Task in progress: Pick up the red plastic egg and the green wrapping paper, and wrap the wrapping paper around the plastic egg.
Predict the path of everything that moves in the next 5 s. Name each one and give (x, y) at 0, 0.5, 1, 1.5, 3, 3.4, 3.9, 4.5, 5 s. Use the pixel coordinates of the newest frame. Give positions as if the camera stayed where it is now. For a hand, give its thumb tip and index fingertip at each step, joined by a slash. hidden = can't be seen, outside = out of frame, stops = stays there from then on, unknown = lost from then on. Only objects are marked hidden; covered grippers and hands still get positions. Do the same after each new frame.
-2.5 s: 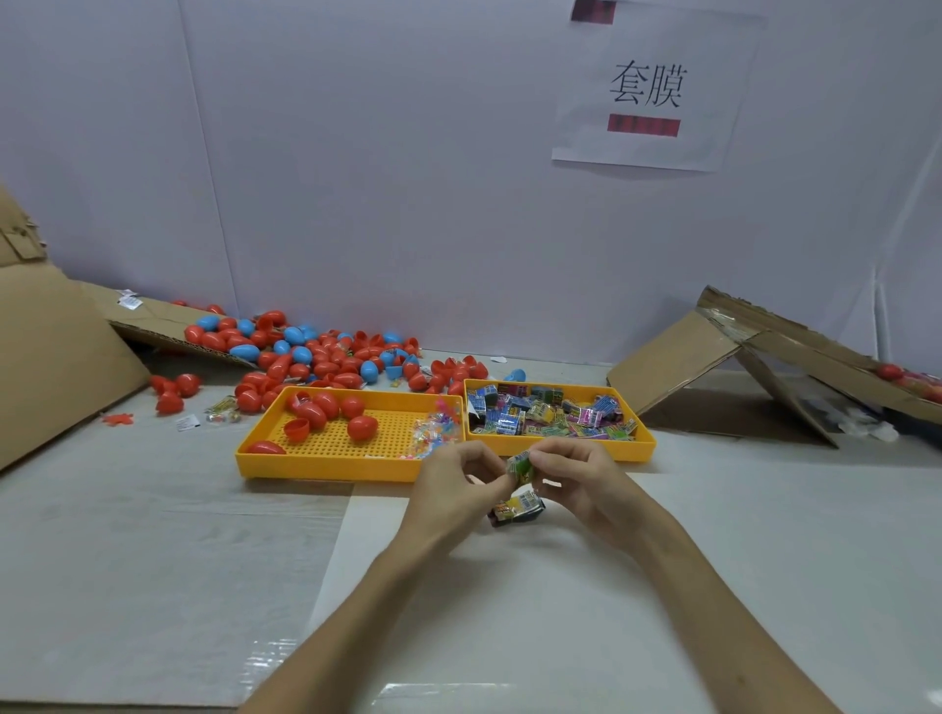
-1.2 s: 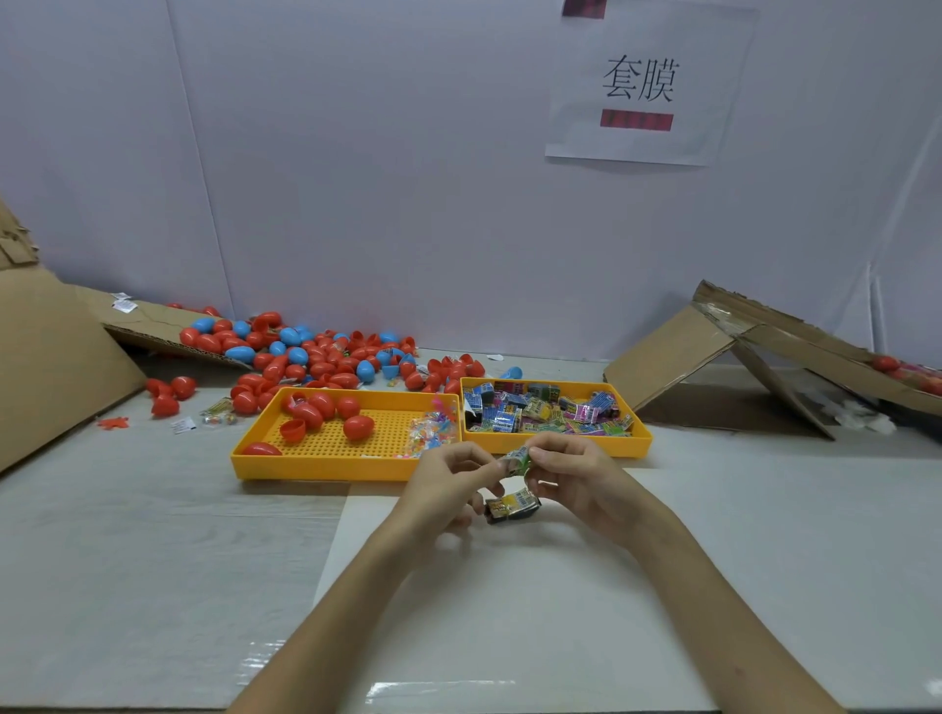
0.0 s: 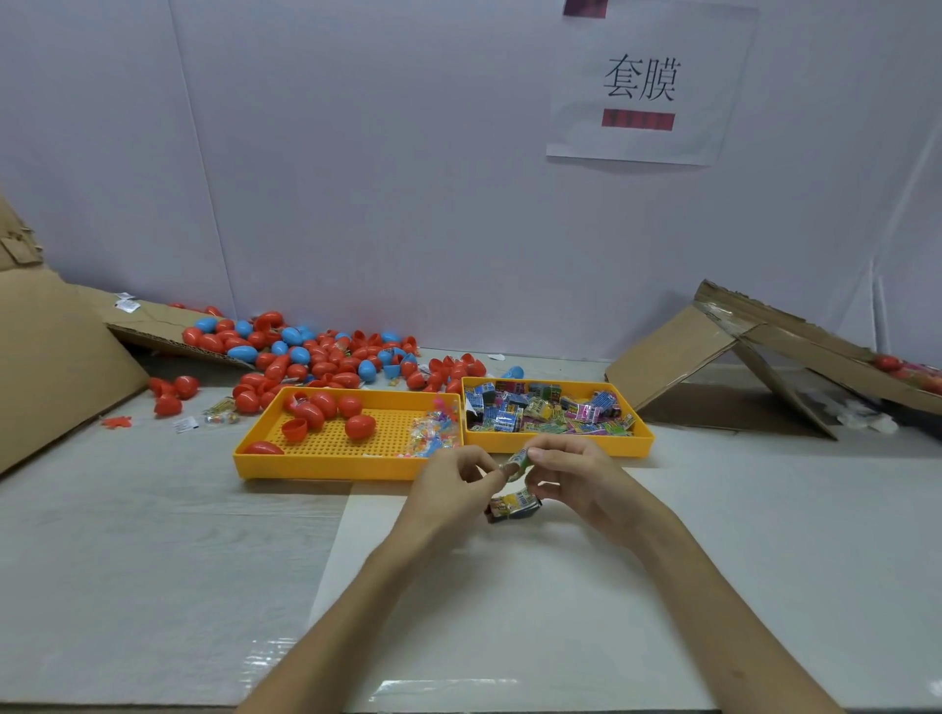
green printed wrapper sleeve: (515, 465) (511, 459) (523, 444) (530, 434) (512, 449) (509, 454) (513, 461) (504, 467) (511, 462)
red plastic egg: (359, 425) (359, 425) (359, 425) (370, 412) (488, 452) (489, 457) (492, 461) (488, 470) (493, 459)
left hand: (508, 463)/(504, 483) (498, 452)/(495, 468) (462, 423)/(461, 433) (383, 407)/(372, 391) (502, 463)/(499, 427) (507, 471)/(501, 439) (508, 478)/(497, 436) (506, 489)/(496, 453) (508, 472)/(503, 445)
right hand: (524, 455)/(517, 460) (516, 455)/(503, 447) (534, 446)/(534, 447) (542, 437)/(535, 436) (527, 448)/(506, 436) (531, 450)/(523, 436) (518, 456)/(513, 448) stops

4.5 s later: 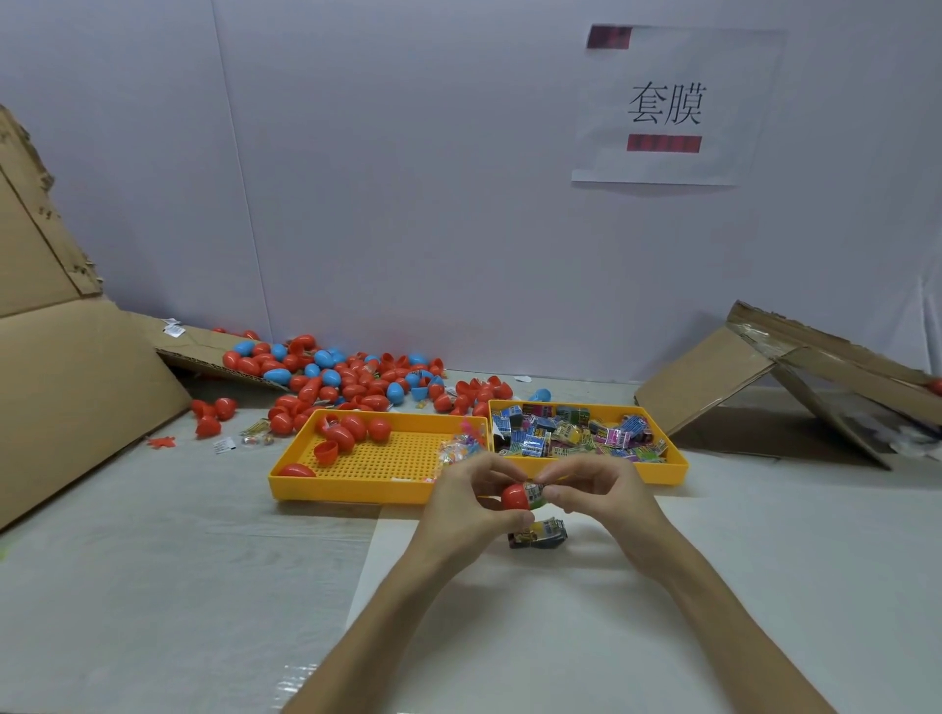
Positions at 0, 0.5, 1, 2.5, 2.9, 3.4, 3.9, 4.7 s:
green printed wrapper sleeve: (533, 495) (539, 490) (539, 489) (522, 452) (524, 453) (523, 453) stops
red plastic egg: (517, 498) (522, 487) (521, 488) (512, 469) (520, 472) stops
left hand: (535, 517)/(525, 479) (537, 499)/(532, 472) (537, 497)/(530, 470) (519, 468)/(508, 452) (525, 472)/(515, 456) (514, 458)/(518, 457) (512, 459)/(517, 455) (514, 454)/(526, 455)
right hand: (542, 490)/(538, 480) (540, 485)/(540, 478) (541, 484)/(542, 477) (512, 489)/(533, 463) (523, 479)/(539, 456) (524, 479)/(531, 464) (526, 480)/(534, 456) (526, 482)/(534, 452)

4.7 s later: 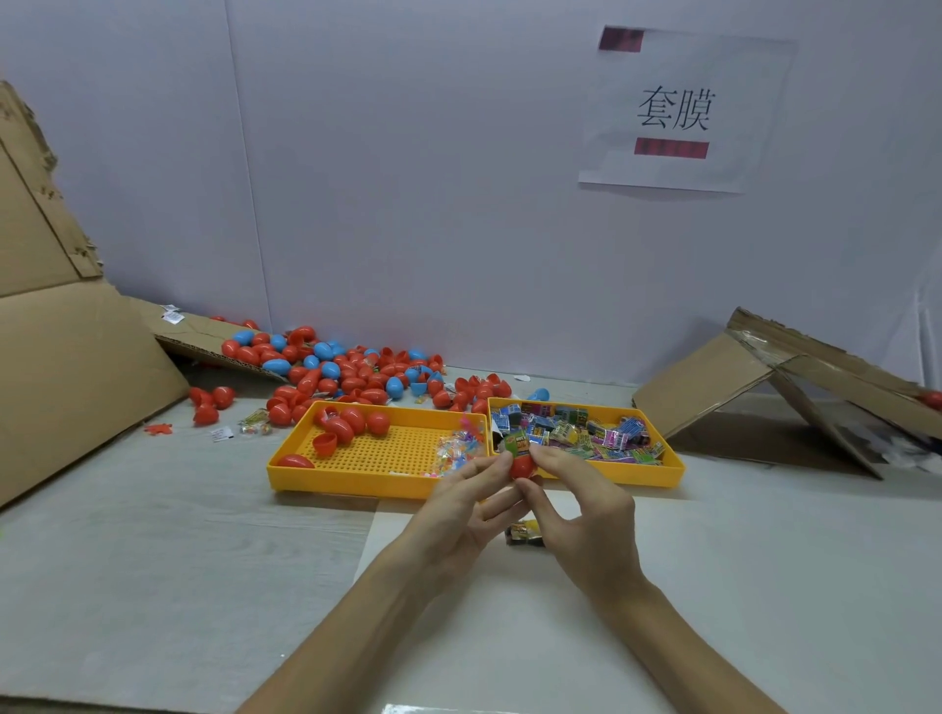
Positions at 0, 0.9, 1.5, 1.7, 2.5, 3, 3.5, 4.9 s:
green printed wrapper sleeve: (517, 449) (520, 449) (510, 447) (505, 451) (522, 461) (515, 465) (513, 463) (616, 402)
red plastic egg: (521, 464) (523, 462) (513, 450) (506, 451) (527, 464) (519, 467) (516, 464) (615, 399)
left hand: (515, 451)/(526, 453) (519, 458)/(538, 459) (530, 460)/(530, 443) (514, 456)/(518, 430) (519, 449)/(511, 436) (507, 455)/(504, 452) (500, 456)/(511, 460) (535, 530)/(556, 518)
right hand: (525, 480)/(534, 450) (530, 479)/(536, 445) (534, 475)/(531, 446) (527, 478)/(526, 456) (528, 482)/(531, 453) (523, 482)/(529, 461) (530, 478)/(530, 467) (628, 402)/(616, 403)

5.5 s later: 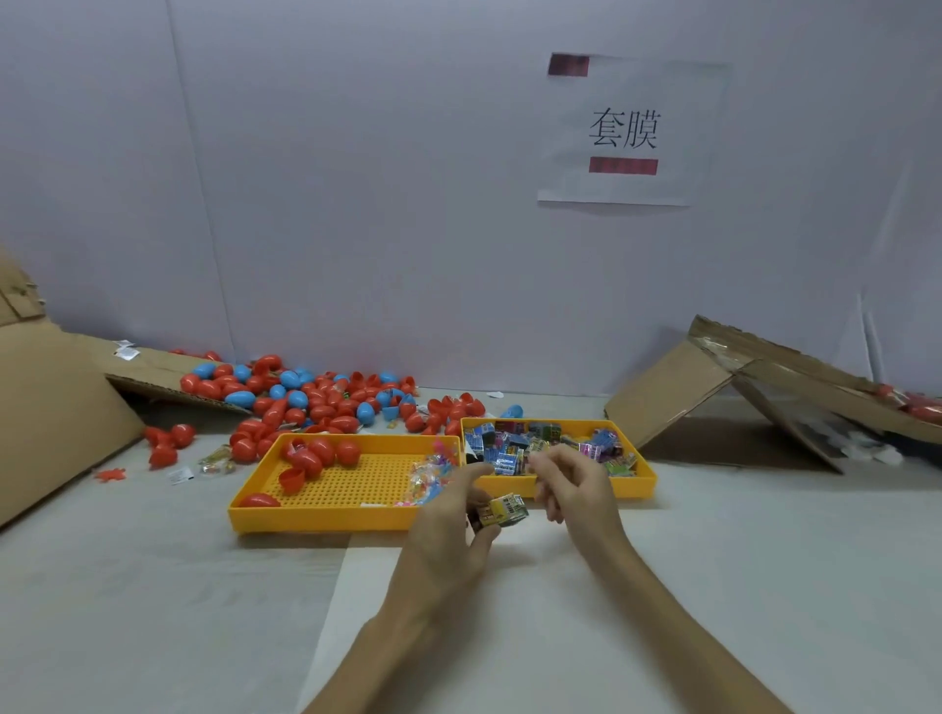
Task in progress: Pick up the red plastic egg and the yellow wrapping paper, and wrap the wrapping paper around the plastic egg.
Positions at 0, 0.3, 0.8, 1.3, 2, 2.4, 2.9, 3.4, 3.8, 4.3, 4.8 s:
stack of printed wrappers: (499, 514) (491, 508) (493, 508) (499, 509) (520, 562) stops
yellow printed wrapper sleeve: (502, 509) (499, 503) (504, 503) (550, 470) (521, 507) (509, 506) (507, 503) (501, 512) stops
left hand: (499, 526)/(498, 466) (502, 524)/(494, 481) (495, 520)/(491, 492) (498, 521)/(492, 499) (511, 515)/(520, 513) (509, 517)/(500, 521) (498, 500)/(495, 514) (492, 510)/(487, 505) (493, 504)/(499, 498) (495, 504)/(491, 503) (498, 501)/(491, 502)
right hand: (528, 459)/(530, 480) (497, 505)/(518, 509) (513, 495)/(510, 514) (560, 472)/(552, 477) (510, 516)/(512, 520) (510, 511)/(508, 514) (518, 505)/(510, 508) (514, 511)/(506, 510) (507, 515)/(501, 519) (511, 509)/(496, 506) (507, 510)/(497, 509)

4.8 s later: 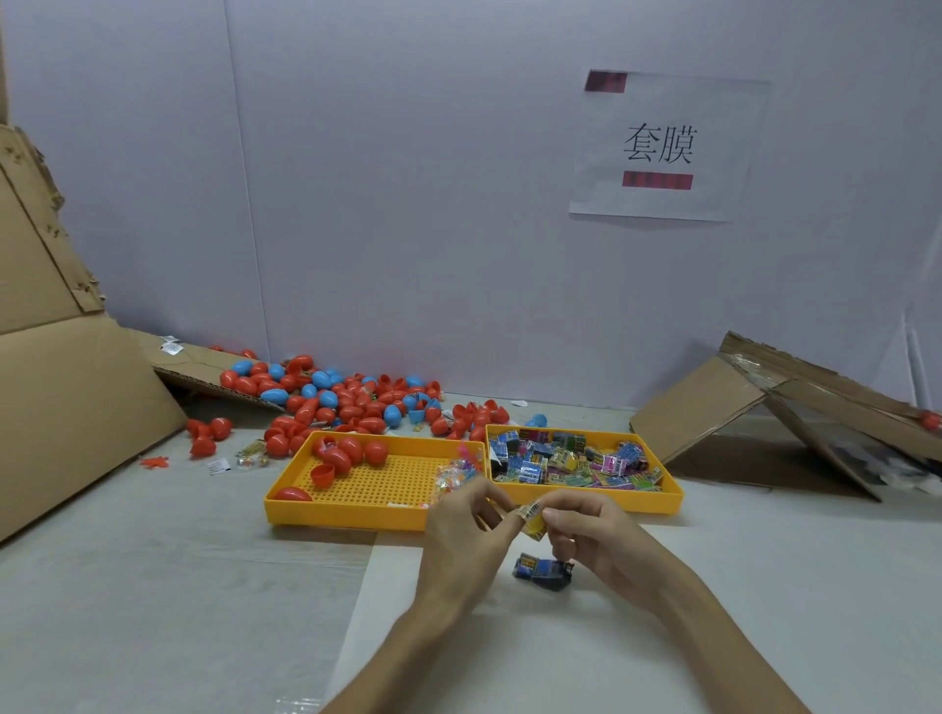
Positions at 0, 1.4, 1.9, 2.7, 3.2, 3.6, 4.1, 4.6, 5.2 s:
yellow printed wrapper sleeve: (533, 521) (563, 471) (565, 482) (562, 474) (558, 491) stops
red plastic egg: (375, 453) (517, 448) (535, 478) (530, 477) (538, 494) (537, 499) (535, 499) (535, 501) (541, 508)
left hand: (523, 508)/(516, 508) (508, 443)/(517, 432) (536, 484)/(530, 459) (532, 479)/(523, 456) (543, 498)/(534, 477) (549, 507)/(538, 485) (549, 505)/(541, 482) (550, 506)/(542, 485) (555, 508)/(551, 491)
right hand: (533, 517)/(522, 516) (573, 490)/(561, 464) (585, 479)/(567, 476) (583, 480)/(559, 472) (567, 493)/(554, 487) (565, 493)/(561, 481) (560, 495)/(552, 479) (562, 496)/(554, 490) (548, 501)/(550, 484)

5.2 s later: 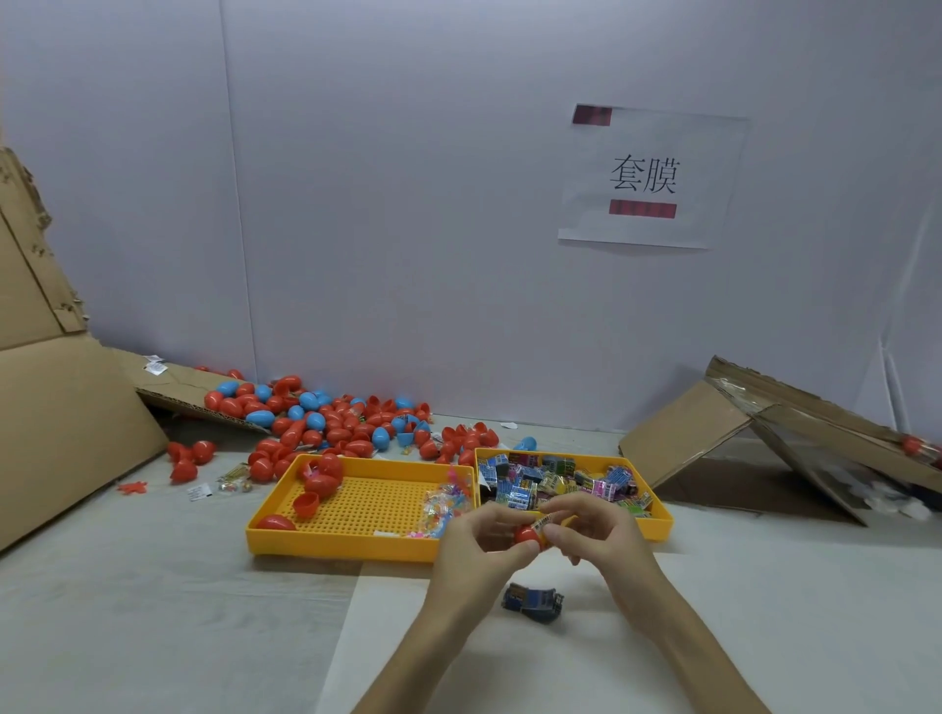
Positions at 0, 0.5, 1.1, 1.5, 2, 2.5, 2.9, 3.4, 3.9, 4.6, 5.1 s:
yellow printed wrapper sleeve: (545, 526) (515, 488) (496, 478) (508, 484) (510, 486) (508, 483) (510, 486) (504, 482) (507, 485) stops
red plastic egg: (530, 537) (510, 507) (498, 499) (511, 505) stops
left hand: (545, 536)/(540, 519) (511, 509)/(502, 491) (490, 491)/(496, 486) (504, 501)/(506, 497) (509, 505)/(509, 496) (501, 494)/(512, 485) (509, 495)/(523, 489) (498, 496)/(524, 495) (509, 492)/(531, 493) (502, 489)/(531, 494) (516, 500)/(523, 486)
right hand: (538, 529)/(539, 511) (507, 536)/(523, 502) (489, 521)/(502, 490) (500, 533)/(516, 490) (507, 531)/(516, 497) (508, 523)/(522, 483) (514, 527)/(522, 492) (504, 519)/(518, 485) (513, 524)/(521, 480) (509, 523)/(518, 478) (520, 523)/(523, 488)

